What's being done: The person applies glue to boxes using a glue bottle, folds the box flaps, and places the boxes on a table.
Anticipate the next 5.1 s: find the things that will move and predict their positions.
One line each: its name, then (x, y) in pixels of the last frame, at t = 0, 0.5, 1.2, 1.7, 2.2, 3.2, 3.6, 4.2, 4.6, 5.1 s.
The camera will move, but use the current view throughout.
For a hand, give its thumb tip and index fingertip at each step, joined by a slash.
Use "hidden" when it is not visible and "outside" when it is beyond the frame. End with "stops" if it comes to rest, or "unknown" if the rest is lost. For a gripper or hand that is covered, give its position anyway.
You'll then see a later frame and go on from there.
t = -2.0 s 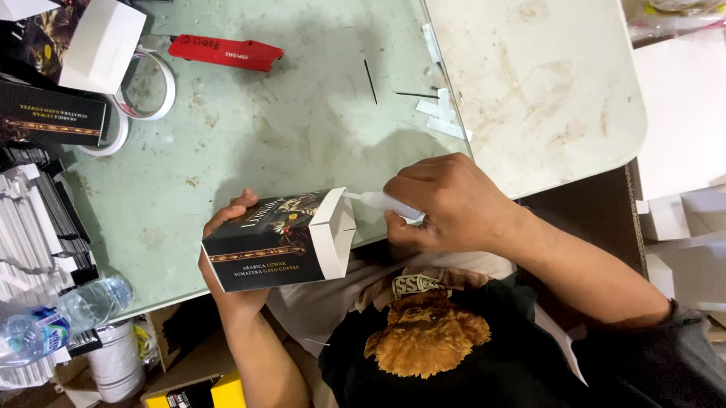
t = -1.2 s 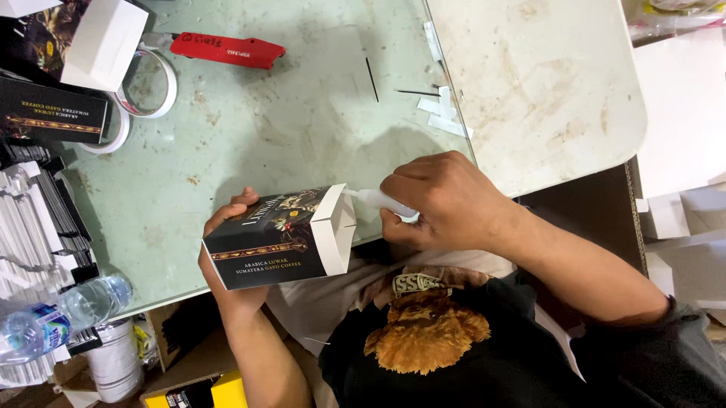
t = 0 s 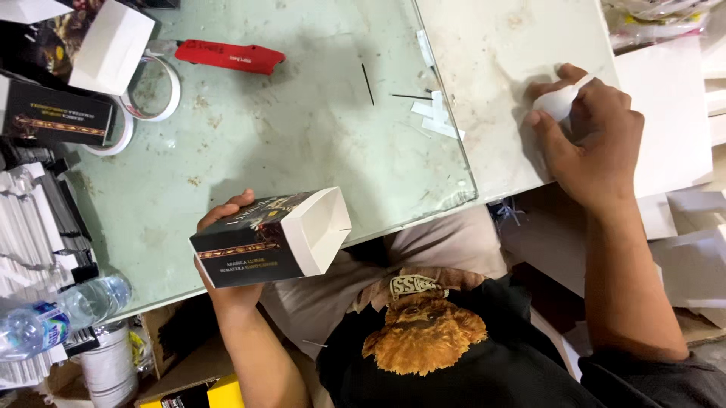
black coffee box with white flaps: (272, 238) (277, 248) (290, 250) (280, 230) (280, 237) (280, 251) (279, 252) (274, 240) (272, 237) (303, 296)
white plastic glue bottle: (558, 102) (574, 99) stops
left hand: (228, 234)/(234, 211) (246, 242)/(236, 222) (270, 241)/(257, 231) (288, 231)/(256, 209) (244, 222)/(251, 207) (234, 238)/(238, 226) (232, 238)/(236, 229) (224, 220)/(241, 212) (256, 243)/(236, 224) (287, 316)/(257, 271)
right hand: (537, 113)/(542, 98) (496, 192)/(486, 196) (355, 223)/(369, 231) (373, 228)/(363, 217) (383, 263)/(348, 218) (394, 241)/(340, 226) (384, 237)/(337, 224) (383, 247)/(332, 227) (365, 279)/(344, 234) (362, 232)/(353, 229)

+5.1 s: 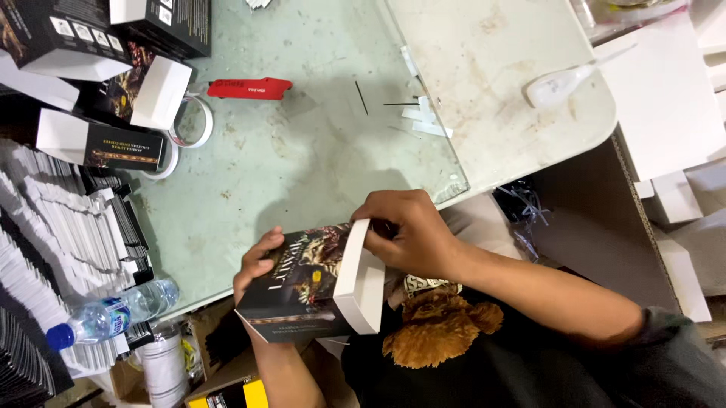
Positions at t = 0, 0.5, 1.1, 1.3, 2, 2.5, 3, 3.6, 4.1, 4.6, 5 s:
black coffee box with white flaps: (310, 282) (346, 290) (283, 241) (286, 241) (284, 242) (290, 244) (291, 244) (292, 244) (285, 256) (261, 274) (226, 290)
white plastic glue bottle: (556, 86) (556, 86) (531, 122) (523, 134) (407, 211) (367, 207) (363, 207) (379, 226) (501, 120) (502, 117) (518, 101)
left hand: (300, 303)/(273, 264) (294, 304)/(288, 221) (281, 271)/(236, 242) (281, 268)/(239, 241) (278, 270)/(236, 235) (293, 272)/(239, 235) (292, 275)/(242, 235) (289, 273)/(242, 237) (231, 283)/(235, 279) (202, 316)/(205, 318) (163, 342)/(156, 348)
right hand: (356, 223)/(349, 221) (369, 245)/(356, 229) (537, 110)/(555, 89) (512, 136)/(523, 121) (404, 223)/(393, 208) (367, 215)/(375, 207) (366, 215)/(378, 211) (381, 235)/(378, 233) (492, 127)/(493, 112) (489, 136)/(514, 118) (506, 112)/(525, 121)

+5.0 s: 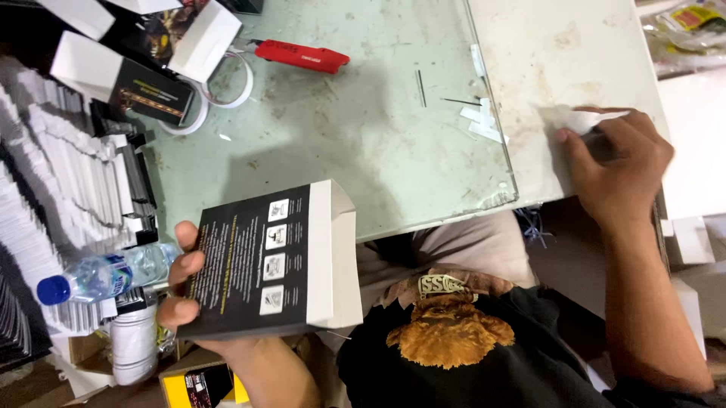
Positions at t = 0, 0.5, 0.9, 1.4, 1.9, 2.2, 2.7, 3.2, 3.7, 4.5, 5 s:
black coffee box with white flaps: (272, 263) (255, 282) (240, 317) (254, 266) (279, 237) (301, 228) (309, 228) (322, 216) (333, 217) (342, 209) (337, 209)
white plastic glue bottle: (580, 121) (582, 120) (581, 121) (581, 121) (563, 163) (474, 236) (461, 221) (564, 130) (581, 114) stops
left hand: (199, 309)/(197, 314) (183, 341)/(179, 346) (176, 335)/(171, 343) (173, 316)/(177, 329) (205, 274)/(210, 286) (231, 260)/(236, 267) (236, 258)/(244, 269) (282, 250)/(256, 223) (315, 237)/(286, 210) (327, 235)/(303, 184) (288, 221)/(292, 196)
right hand: (564, 130)/(582, 142) (550, 148)/(609, 115) (575, 151)/(672, 90) (574, 136)/(641, 93) (559, 172)/(560, 171) (469, 247)/(468, 226) (454, 224)/(460, 209) (552, 155)/(552, 133) (575, 132)/(604, 107) (405, 202)/(397, 198) (405, 221)/(388, 189)

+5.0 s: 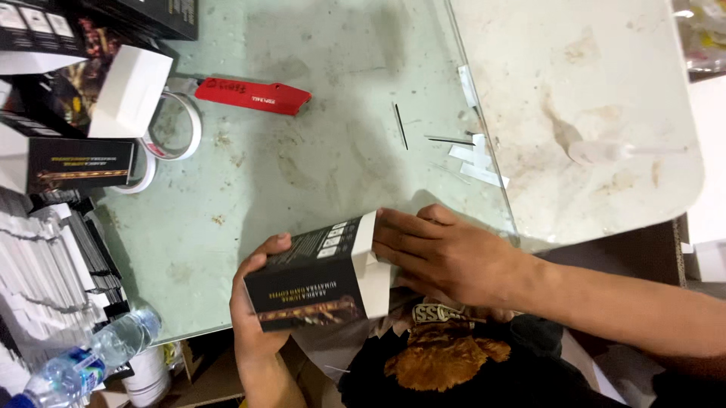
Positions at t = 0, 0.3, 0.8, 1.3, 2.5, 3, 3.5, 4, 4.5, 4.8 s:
white plastic glue bottle: (599, 151) (599, 151) (599, 151) (599, 151) (599, 151) (581, 182) (442, 256) (431, 251) stops
left hand: (264, 289)/(264, 260) (259, 289)/(264, 271) (257, 296)/(262, 276) (266, 299)/(260, 277) (309, 308)/(258, 254) (288, 309)/(271, 265) (298, 291)/(270, 262) (292, 287)/(272, 262) (293, 290)/(270, 262) (298, 296)/(271, 265)
right hand: (395, 283)/(373, 247) (395, 271)/(372, 242) (401, 270)/(377, 256) (407, 293)/(381, 264) (495, 235)/(491, 231) (565, 195)/(563, 200) (434, 264)/(437, 255) (426, 255)/(434, 253) stops

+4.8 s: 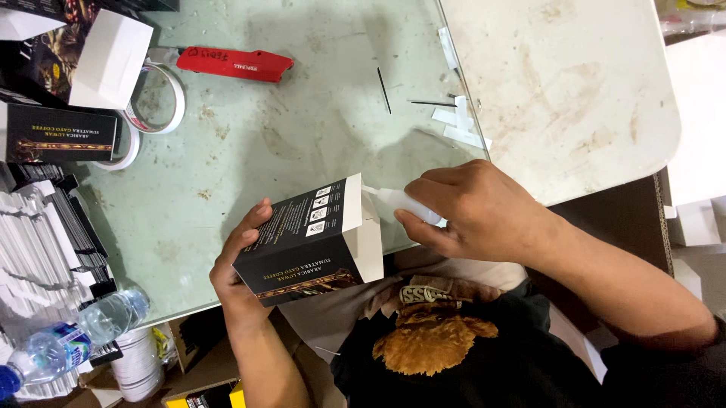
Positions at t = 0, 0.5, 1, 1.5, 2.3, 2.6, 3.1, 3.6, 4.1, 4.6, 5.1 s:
black coffee box with white flaps: (310, 241) (311, 244) (306, 243) (305, 239) (306, 241) (312, 240) (309, 243) (306, 241) (305, 246) (296, 216) (305, 229)
white plastic glue bottle: (410, 204) (410, 208) (421, 231) (589, 122) (579, 125) (579, 125) (579, 125) (579, 125) (579, 125) (579, 125) (571, 124)
left hand: (284, 264)/(256, 233) (280, 263)/(257, 235) (280, 261)/(253, 234) (254, 259)/(257, 253) (286, 267)/(251, 225) (280, 252)/(260, 219) (247, 259)/(254, 233) (239, 252)/(252, 226) (225, 255)/(251, 232) (251, 260)/(253, 239) (317, 282)/(269, 185)
right hand: (403, 210)/(419, 210) (404, 215)/(426, 215) (419, 241)/(431, 238) (566, 128)/(575, 110) (390, 234)/(379, 221) (387, 238)/(361, 218) (392, 248)/(362, 216) (403, 261)/(359, 220) (403, 262)/(355, 219) (480, 236)/(482, 217) (557, 145)/(570, 146)

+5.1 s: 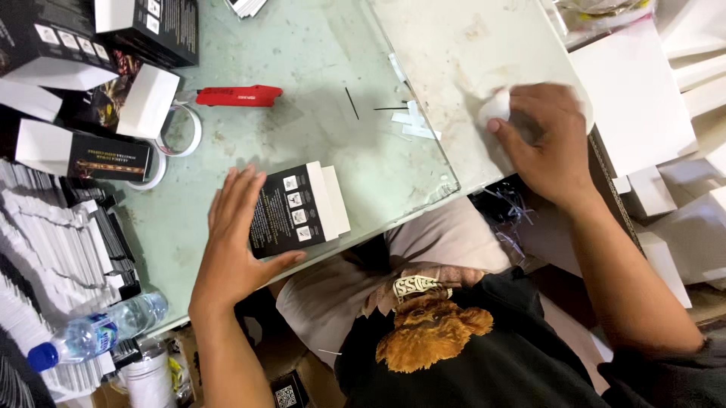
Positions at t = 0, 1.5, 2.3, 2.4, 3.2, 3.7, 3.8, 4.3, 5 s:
white plastic glue bottle: (496, 109) (364, 173) (365, 174) (365, 175) (364, 175) (374, 209) (373, 214) (381, 227) (532, 99)
right hand: (491, 127)/(502, 127) (356, 175)/(371, 176) (356, 175)/(372, 176) (358, 175)/(371, 177) (358, 178)/(373, 177) (366, 212)/(382, 209) (368, 218)/(382, 216) (377, 231)/(384, 229) (519, 116)/(543, 96)

